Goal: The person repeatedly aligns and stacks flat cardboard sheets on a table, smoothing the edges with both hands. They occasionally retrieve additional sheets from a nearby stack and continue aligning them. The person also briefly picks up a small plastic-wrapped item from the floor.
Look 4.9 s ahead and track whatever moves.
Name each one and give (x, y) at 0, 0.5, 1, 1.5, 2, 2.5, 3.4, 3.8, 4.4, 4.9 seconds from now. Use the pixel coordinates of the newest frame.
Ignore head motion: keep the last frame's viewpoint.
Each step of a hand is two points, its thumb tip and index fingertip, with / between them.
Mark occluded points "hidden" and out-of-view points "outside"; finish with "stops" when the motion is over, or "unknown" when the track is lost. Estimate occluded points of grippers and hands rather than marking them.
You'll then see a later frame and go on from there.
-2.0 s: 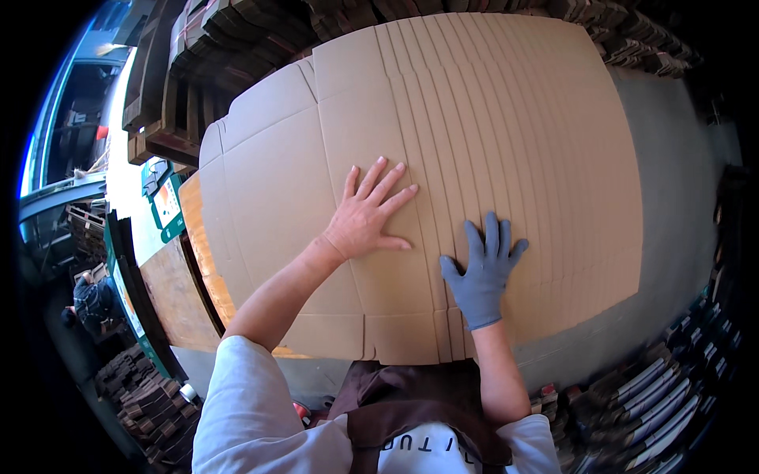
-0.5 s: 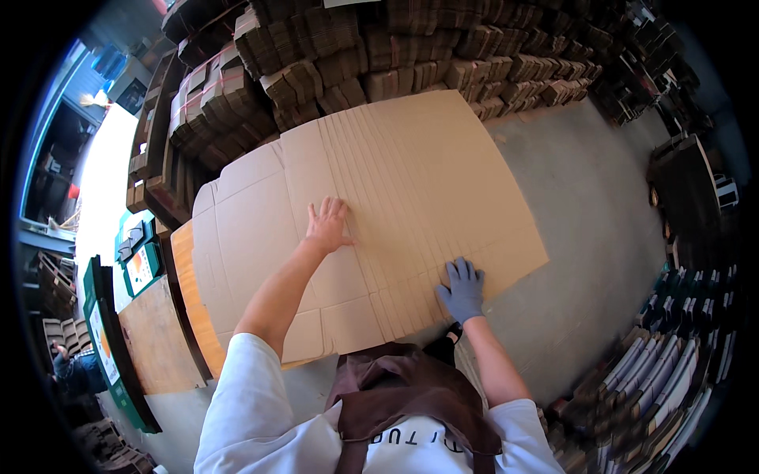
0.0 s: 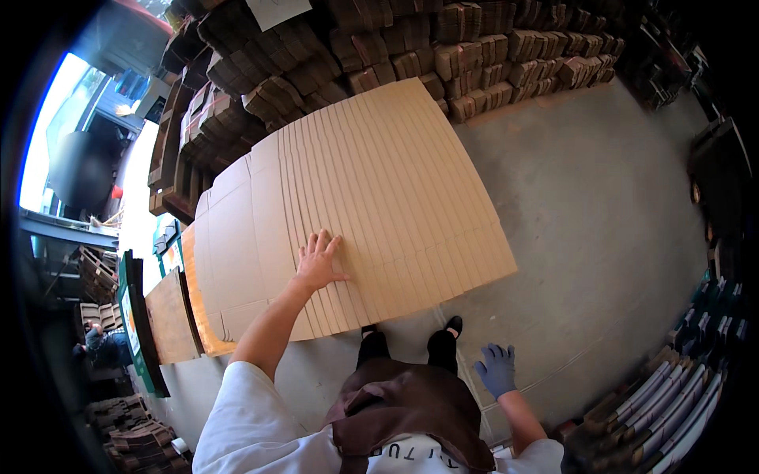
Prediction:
left hand: (347, 280)/(338, 236) (343, 273)/(335, 234) (356, 246)/(343, 226) (411, 245)/(391, 233) (392, 150)/(372, 154) unknown
right hand: (476, 365)/(483, 349) (470, 361)/(474, 359) (544, 328)/(544, 330) (604, 195)/(601, 186) outside unknown

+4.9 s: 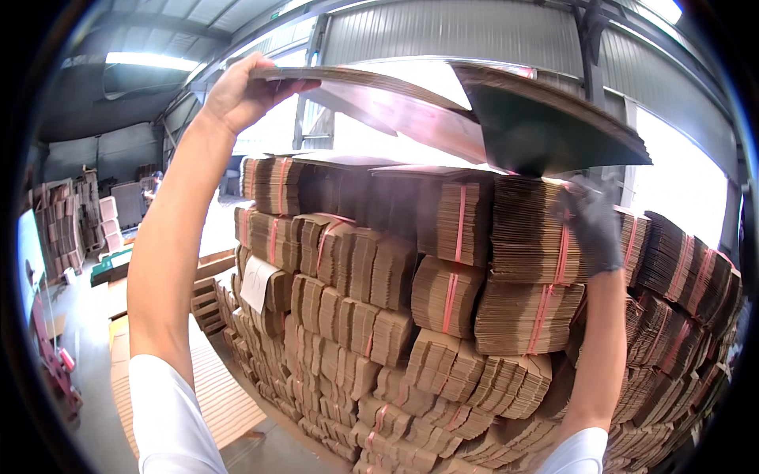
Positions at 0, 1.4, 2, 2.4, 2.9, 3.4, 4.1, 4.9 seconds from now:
bunch of flat die-cut cardboard sheets with green printed undersides: (433, 118) (265, 207) (127, 269) (111, 301) (132, 303) (150, 341) (153, 350) (148, 346)
right hand: (608, 173)/(559, 175) (216, 210)/(201, 204) (145, 243)/(142, 237) (108, 256)/(113, 249) (122, 312)/(130, 307) (144, 350)/(151, 350) (159, 374)/(159, 379) (154, 382)/(160, 379)

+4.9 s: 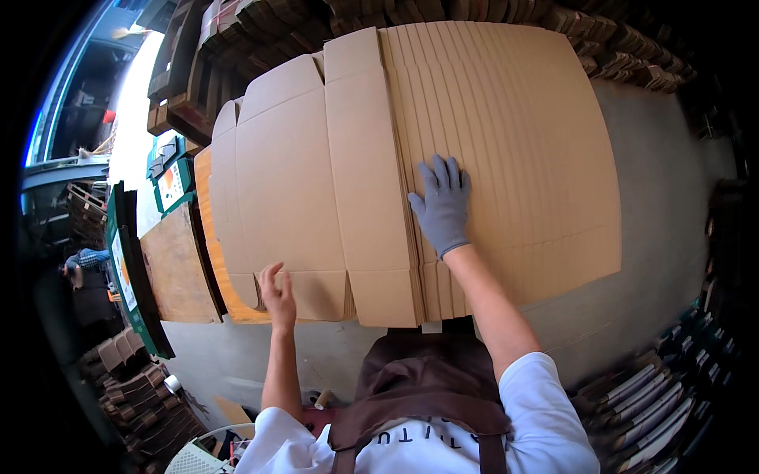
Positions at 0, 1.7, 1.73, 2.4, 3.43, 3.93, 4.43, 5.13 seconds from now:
bunch of flat die-cut cardboard sheets with green printed undersides: (311, 184) (298, 193) (300, 194) (312, 192) (309, 190) (306, 185) (294, 175) (299, 165)
left hand: (281, 276)/(277, 267) (390, 170)/(399, 151) (393, 171)/(401, 151) (395, 175)/(403, 149) (392, 176)/(400, 147) (392, 179)/(402, 151) (391, 183)/(398, 155) (398, 237)/(397, 219)
right hand: (410, 191)/(420, 164) (424, 274)/(427, 268) (421, 280)/(425, 274) (414, 290)/(419, 287) (412, 325)/(416, 332) (407, 327)/(403, 342) (425, 307)/(435, 308) (411, 237)/(434, 206)

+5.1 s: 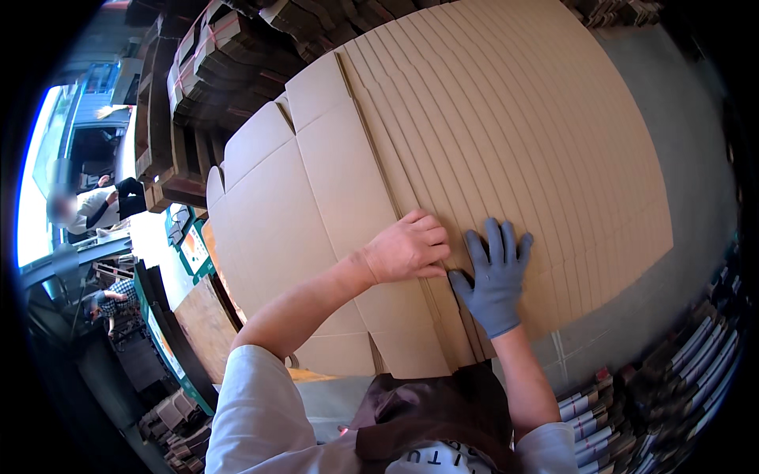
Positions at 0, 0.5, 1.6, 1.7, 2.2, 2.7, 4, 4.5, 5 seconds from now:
bunch of flat die-cut cardboard sheets with green printed undersides: (311, 225) (310, 223) (319, 239) (319, 236) (320, 234) (318, 231) (313, 245) stops
left hand: (439, 277)/(434, 258) (437, 280)/(432, 259) (435, 277)/(434, 258) (429, 281)/(428, 263) (410, 288)/(408, 265) (405, 290)/(404, 268) (407, 276)/(406, 262) (412, 268)/(411, 254) (415, 262)/(415, 248)
right hand: (453, 272)/(472, 234) (452, 273)/(471, 235) (444, 277)/(468, 234) (443, 277)/(469, 233) (432, 283)/(453, 241) (431, 284)/(450, 238) (447, 322)/(456, 310) (442, 337)/(451, 340) (445, 332)/(453, 334)

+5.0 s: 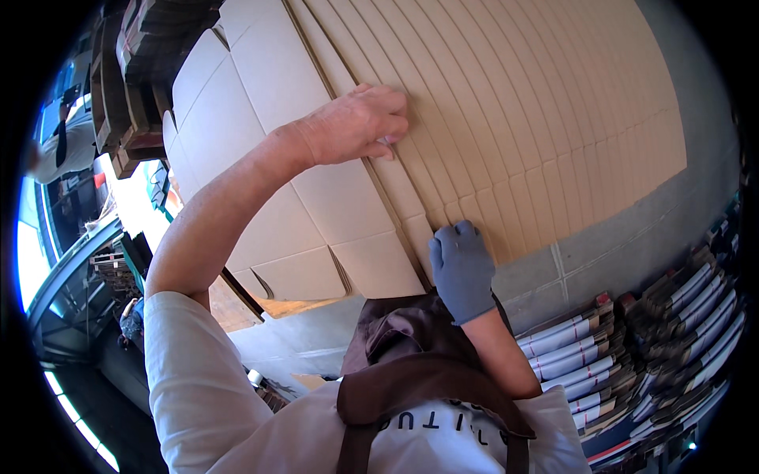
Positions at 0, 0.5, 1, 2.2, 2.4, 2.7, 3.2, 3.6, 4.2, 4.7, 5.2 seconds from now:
bunch of flat die-cut cardboard sheets with green printed undersides: (263, 156) (263, 157) (265, 155) (255, 149) (252, 153) (261, 161) (263, 159) (255, 145) (254, 128) stops
left hand: (387, 156)/(384, 137) (387, 159)/(387, 139) (393, 157)/(392, 141) (376, 121)/(369, 112) (375, 121)/(368, 113) (372, 121)/(367, 110) (373, 117)/(367, 106) (351, 62)/(350, 52) (294, 2)/outside (291, 2)/outside (292, 2)/outside

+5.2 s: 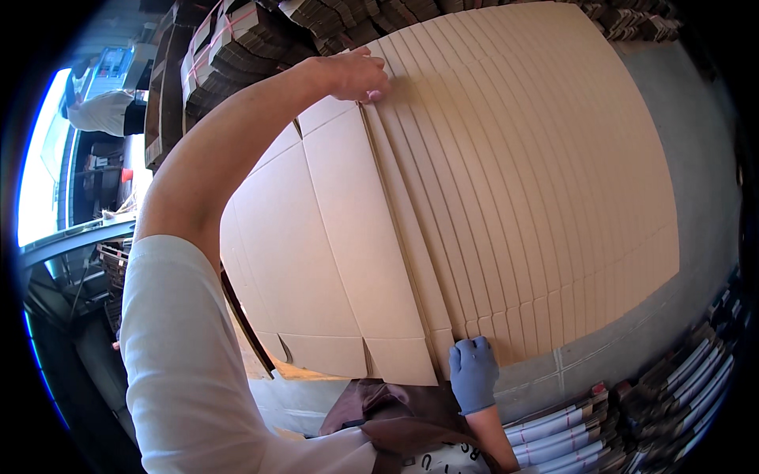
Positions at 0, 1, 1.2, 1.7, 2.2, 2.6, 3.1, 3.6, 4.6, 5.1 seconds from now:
bunch of flat die-cut cardboard sheets with green printed undersides: (314, 219) (328, 230) (323, 232) (317, 227) (317, 242) (321, 242) (318, 239) (311, 244) (316, 241) (318, 241)
left hand: (364, 102)/(366, 97) (371, 93)/(370, 89) (370, 93)/(369, 87) (375, 92)/(371, 88) (396, 275)/(411, 262) (394, 280)/(403, 265) (390, 285)/(399, 267) (406, 256)/(412, 246) (408, 252)/(416, 242) (407, 250)/(416, 241)
right hand: (451, 348)/(459, 351) (454, 345)/(462, 346) (453, 345)/(462, 346) (428, 288)/(439, 256) (427, 289)/(438, 252) (428, 289)/(439, 253) (431, 289)/(442, 255) (440, 315)/(452, 296) (434, 349)/(440, 351) (442, 343)/(448, 346)

